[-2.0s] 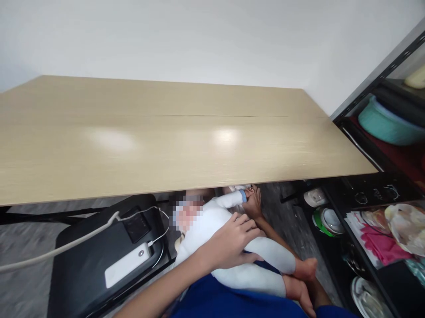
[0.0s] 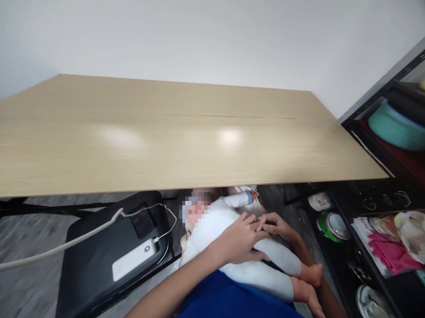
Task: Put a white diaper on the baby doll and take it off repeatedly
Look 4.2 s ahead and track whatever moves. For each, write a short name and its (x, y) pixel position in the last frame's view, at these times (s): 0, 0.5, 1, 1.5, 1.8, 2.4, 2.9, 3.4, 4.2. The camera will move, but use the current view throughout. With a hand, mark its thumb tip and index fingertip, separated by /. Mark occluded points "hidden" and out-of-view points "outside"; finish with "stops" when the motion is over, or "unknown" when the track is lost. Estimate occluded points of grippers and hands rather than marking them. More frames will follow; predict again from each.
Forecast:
baby doll in white outfit: (228, 237) (230, 236) (234, 239) (231, 252) (243, 232) (236, 149) (232, 140) (228, 124) (225, 116)
left hand: (270, 261)/(269, 237) (273, 263)/(275, 240) (212, 231)/(216, 229) (196, 273)/(190, 248) (192, 232)/(194, 197) (207, 143)/(198, 135) (205, 130)/(195, 125) (204, 112)/(197, 110) (204, 111)/(197, 106)

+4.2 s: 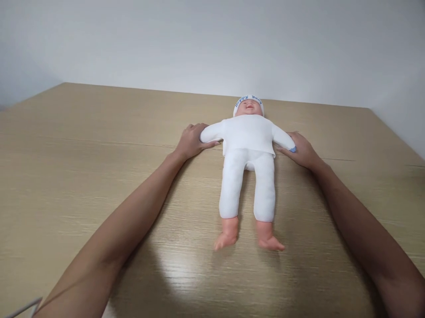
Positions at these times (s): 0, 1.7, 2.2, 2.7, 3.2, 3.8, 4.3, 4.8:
baby doll in white outfit: (248, 148) (254, 157) (254, 157) (254, 157) (254, 157) (254, 157) (255, 160) (256, 153)
right hand: (277, 149)/(280, 138) outside outside outside (232, 306)/(236, 260) (231, 307)/(234, 262) (228, 308)/(231, 263) (223, 263)/(225, 223)

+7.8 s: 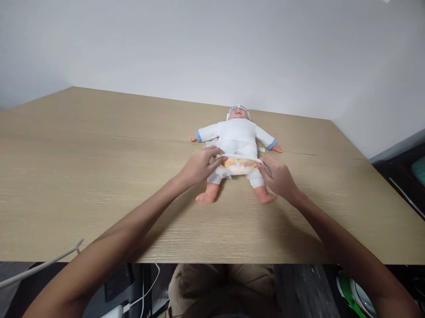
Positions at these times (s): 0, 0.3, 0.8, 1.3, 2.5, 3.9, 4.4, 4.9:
white disposable diaper: (238, 165) (236, 144) (235, 153) (237, 162) (236, 169) (237, 168) (232, 167) (233, 168)
left hand: (226, 158)/(224, 162) (229, 128)/(225, 135) (230, 138)/(227, 148) (226, 151)/(220, 146) (258, 162)/(254, 152) (256, 162)/(256, 145) unknown
right hand: (258, 163)/(256, 166) (252, 134)/(252, 139) unknown

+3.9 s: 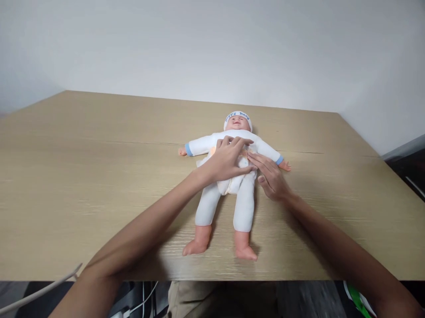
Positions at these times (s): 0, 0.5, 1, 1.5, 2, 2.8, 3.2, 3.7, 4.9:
white disposable diaper: (231, 176) (228, 173) (230, 174) (230, 174) (229, 176) (230, 171) (231, 172) (229, 169) (233, 168)
right hand: (258, 177)/(246, 157) (216, 154)/(213, 144) (215, 149)/(205, 145) (213, 147)/(206, 149) unknown

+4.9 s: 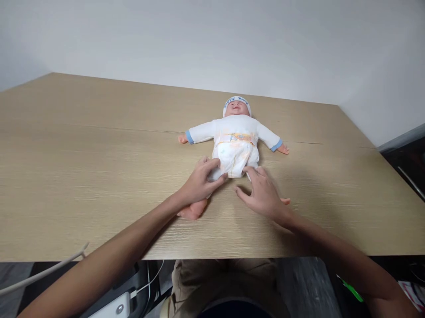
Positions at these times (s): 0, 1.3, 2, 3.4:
baby doll in white outfit: (236, 146) (235, 148) (234, 149) outside
white disposable diaper: (236, 155) (234, 157) (234, 157) outside
left hand: (227, 174)/(216, 179) (226, 165)/(227, 168) (203, 144)/(196, 135) unknown
right hand: (237, 186)/(240, 174) (242, 175)/(244, 178) (269, 149)/(271, 140) (261, 281)/(247, 269)

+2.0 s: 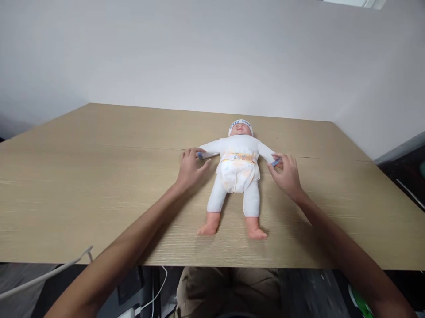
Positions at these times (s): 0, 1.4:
baby doll in white outfit: (238, 164) outside
white disposable diaper: (238, 171) outside
right hand: (269, 164)/(271, 156) (266, 297)/(252, 283)

